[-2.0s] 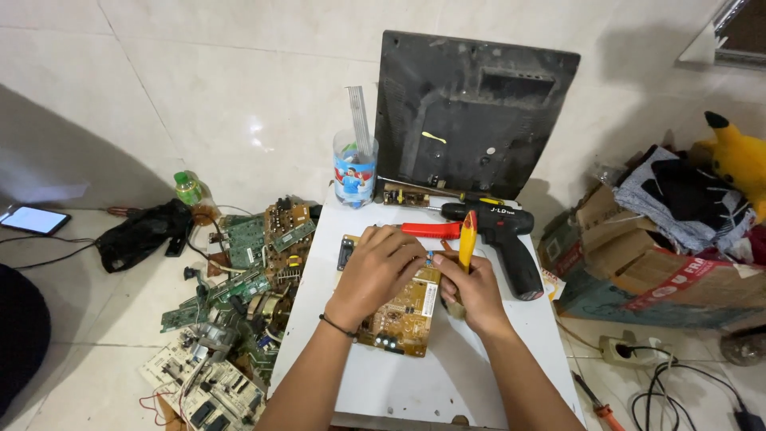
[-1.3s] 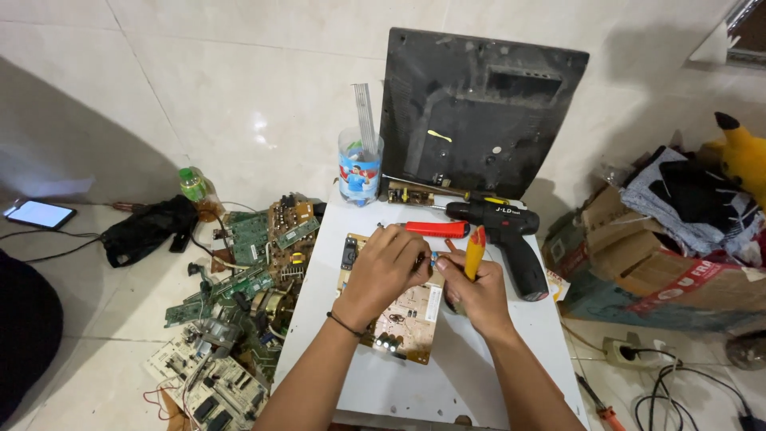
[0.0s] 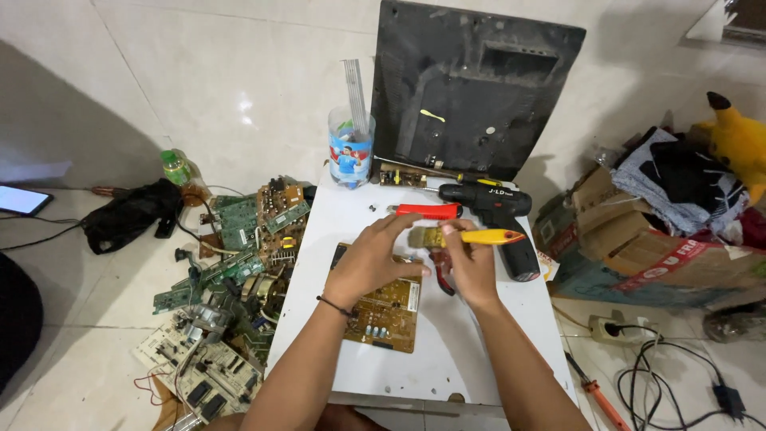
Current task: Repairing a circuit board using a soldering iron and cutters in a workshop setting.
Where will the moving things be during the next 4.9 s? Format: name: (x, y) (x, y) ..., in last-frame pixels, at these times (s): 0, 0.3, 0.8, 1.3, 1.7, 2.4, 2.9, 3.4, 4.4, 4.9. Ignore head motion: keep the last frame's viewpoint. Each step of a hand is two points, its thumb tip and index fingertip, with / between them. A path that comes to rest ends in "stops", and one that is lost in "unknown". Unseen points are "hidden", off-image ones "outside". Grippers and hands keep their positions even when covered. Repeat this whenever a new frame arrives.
yellow-handled paintbrush: (464, 237) (437, 201) (366, 163) (347, 204) (352, 201) (373, 207) (382, 213) (382, 221) (372, 221) (371, 224)
red-handled cutters: (442, 271) (442, 271) (429, 249) (429, 229) (413, 231) (428, 226) (432, 227) (433, 232) (433, 236) (428, 258)
left hand: (423, 274)/(420, 217) (408, 232)/(404, 208) (373, 196)/(375, 187) (386, 202)/(369, 193) (383, 203)/(375, 187) (403, 209)/(399, 208) (417, 217)/(401, 209) (420, 219)/(398, 204) (405, 216)/(402, 207) (406, 219)/(401, 208)
right hand: (447, 228)/(440, 225) (417, 257)/(438, 227) (433, 259)/(440, 244) (439, 240)/(422, 226) (420, 249)/(410, 230) (424, 248)/(413, 226) (429, 234)/(412, 242) (431, 231)/(412, 249) (431, 235)/(413, 255) (434, 234)/(414, 244)

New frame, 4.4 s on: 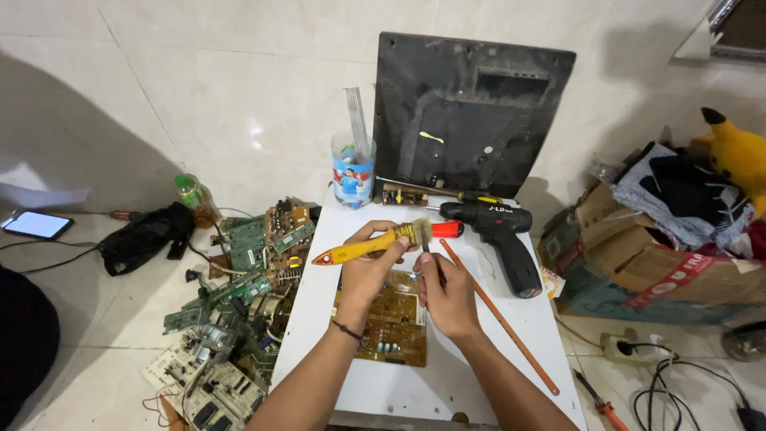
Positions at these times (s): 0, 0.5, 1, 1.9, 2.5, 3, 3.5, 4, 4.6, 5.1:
yellow-handled paintbrush: (372, 244) (371, 247) (351, 239) (370, 248) (454, 241) (416, 259) (419, 268) (430, 255) (435, 259) (469, 238)
red-handled cutters: (429, 259) (425, 280) (438, 256) (480, 282) stops
left hand: (404, 239)/(401, 230) (405, 241)/(400, 231) (382, 229)/(379, 219) (397, 261)/(400, 247) (374, 282)/(374, 256) (382, 283)/(380, 272) (381, 282)/(381, 272) (381, 283)/(382, 272) (382, 284)/(382, 275) (388, 283)/(386, 266)
right hand: (430, 257)/(413, 277) (433, 256)/(414, 266) (433, 257)/(423, 258) (398, 270)/(412, 223) (433, 251)/(442, 241) (400, 267)/(397, 254) (401, 282)/(397, 280) (413, 270)/(409, 269) (416, 266)/(429, 281) (454, 241)/(444, 254)

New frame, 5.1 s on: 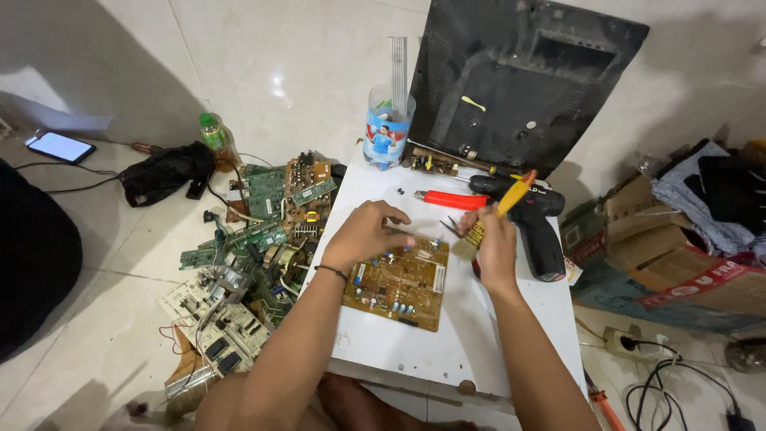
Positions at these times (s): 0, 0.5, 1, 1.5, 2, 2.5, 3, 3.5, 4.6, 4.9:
yellow-brown circuit board: (396, 278) (408, 260) (426, 263) (426, 281) (429, 303) stops
yellow-handled paintbrush: (500, 208) (469, 208) (494, 198) (469, 203) (449, 210) (447, 213) (444, 214) (445, 212) (455, 210) (455, 210)
left hand: (410, 243)/(409, 226) (408, 225)/(413, 205) (416, 217)/(419, 206) (406, 226)/(412, 223) (422, 246)/(421, 237) (419, 246)/(418, 240) (417, 242)/(415, 241) (414, 244)/(414, 238) (421, 240)/(426, 232) (422, 242)/(426, 235)
right hand: (484, 210)/(471, 221) (446, 216)/(448, 218) (460, 205)/(458, 208) (443, 220)/(441, 213) (437, 234)/(433, 230) (435, 236)/(432, 230) (433, 239)/(432, 232) (433, 237)/(434, 233) (439, 230)/(434, 230) (439, 230)/(434, 230)

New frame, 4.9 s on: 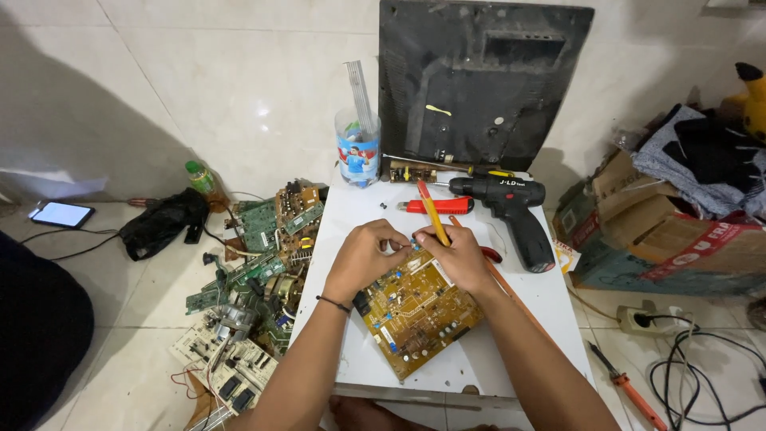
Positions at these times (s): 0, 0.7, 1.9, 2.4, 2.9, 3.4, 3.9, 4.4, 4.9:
left hand: (404, 252)/(407, 245) (405, 251)/(406, 243) (396, 248)/(400, 241) (400, 250)/(402, 245) (403, 255)/(403, 248) (399, 245)/(402, 239) (401, 250)/(400, 245) (401, 251)/(397, 246) (386, 226)/(382, 234)

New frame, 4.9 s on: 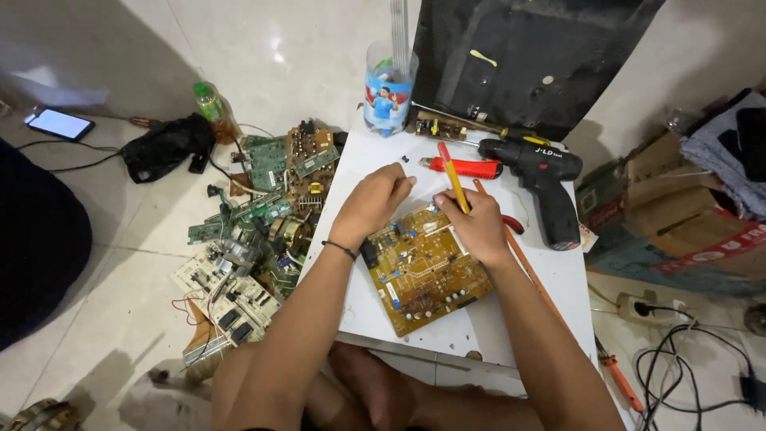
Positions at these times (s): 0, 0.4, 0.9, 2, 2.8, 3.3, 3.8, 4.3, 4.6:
yellow-brown circuit board: (427, 268) (424, 264) (406, 263) (403, 264) (405, 264) (403, 265) (409, 172) (429, 163) (428, 165)
yellow-handled paintbrush: (455, 181) (460, 179) (497, 174) (475, 186) (484, 187) (481, 190) (493, 181) (500, 168) (495, 167)
small dark screwdriver: hidden (402, 202) (402, 205) (400, 205) (400, 204) (394, 203) (369, 173) (340, 138) hidden
left hand: (409, 181)/(402, 190) (422, 208)/(417, 205) (413, 213)/(407, 207) (406, 213)/(407, 208) (407, 213)/(406, 208) (406, 212)/(404, 204) (358, 139)/(366, 142) (374, 145)/(380, 146) (383, 156)/(387, 153)
right hand: (441, 202)/(440, 199) (443, 197)/(443, 196) (499, 170)/(474, 178) (449, 202)/(450, 213) (452, 188)/(451, 217) (466, 185)/(452, 203) (499, 164)/(471, 169) (467, 181)/(473, 168) (464, 184)/(469, 174)

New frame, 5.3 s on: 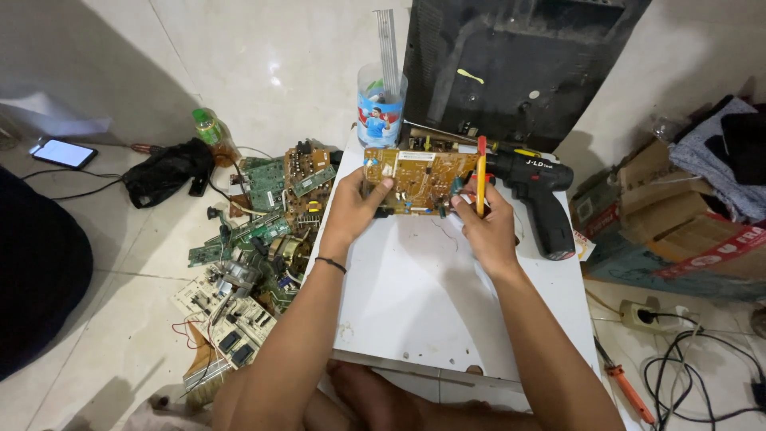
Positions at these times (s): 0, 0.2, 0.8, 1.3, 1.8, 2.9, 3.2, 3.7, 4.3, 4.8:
yellow-brown circuit board: (419, 183) (419, 183) (383, 193) (384, 196) (383, 182) (376, 172) (377, 171) (378, 172) (388, 177) (378, 169)
yellow-handled paintbrush: (481, 182) (480, 182) (454, 200) (435, 219) (469, 185) (497, 222) stops
left hand: (390, 182)/(386, 177) (390, 181)/(388, 177) (361, 169)/(342, 165) (358, 174)/(338, 171) (340, 164)/(335, 153) (327, 160)/(322, 150) (327, 161)/(324, 149) (328, 163)/(323, 149) (338, 163)/(333, 146) (326, 162)/(328, 148)
right hand: (456, 198)/(463, 187) (456, 198)/(462, 187) (437, 228)/(448, 219) (441, 243)/(447, 243) (476, 206)/(480, 188) (440, 222)/(442, 217) (442, 215)/(442, 212) (438, 220)/(438, 215) (437, 218)/(438, 211) (438, 212)/(441, 198)

